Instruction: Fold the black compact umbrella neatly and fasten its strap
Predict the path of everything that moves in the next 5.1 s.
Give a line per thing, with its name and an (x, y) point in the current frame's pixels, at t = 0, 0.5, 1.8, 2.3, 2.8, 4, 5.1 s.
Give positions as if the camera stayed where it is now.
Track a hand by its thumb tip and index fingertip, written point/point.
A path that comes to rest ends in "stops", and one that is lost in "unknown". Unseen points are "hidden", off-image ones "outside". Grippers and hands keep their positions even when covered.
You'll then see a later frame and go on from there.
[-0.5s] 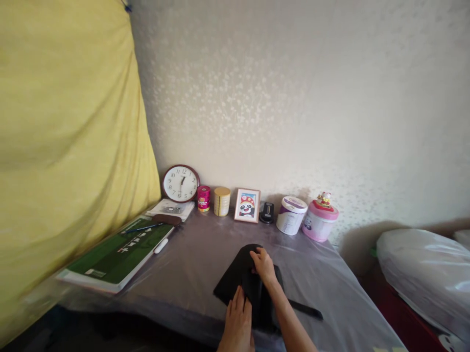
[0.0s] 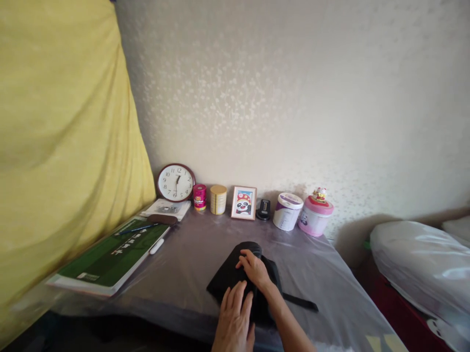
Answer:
black compact umbrella: (245, 280) (248, 277) (264, 280) (270, 286) (258, 287) (262, 287) (260, 283)
left hand: (245, 324)/(250, 292) (237, 322)/(250, 289) (241, 307)/(234, 259) (245, 313)/(233, 271) (239, 328)/(235, 281) (245, 335)/(241, 290) (239, 334)/(249, 290)
right hand: (242, 257)/(239, 251) (247, 272)/(240, 267) (289, 268)/(282, 268) unknown

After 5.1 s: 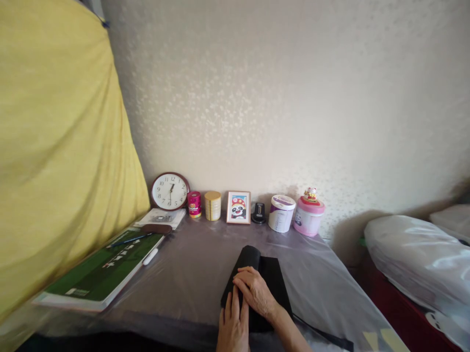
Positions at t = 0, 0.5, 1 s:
right hand: (237, 279)/(231, 287) (247, 249)/(244, 247) (282, 277)/(281, 278)

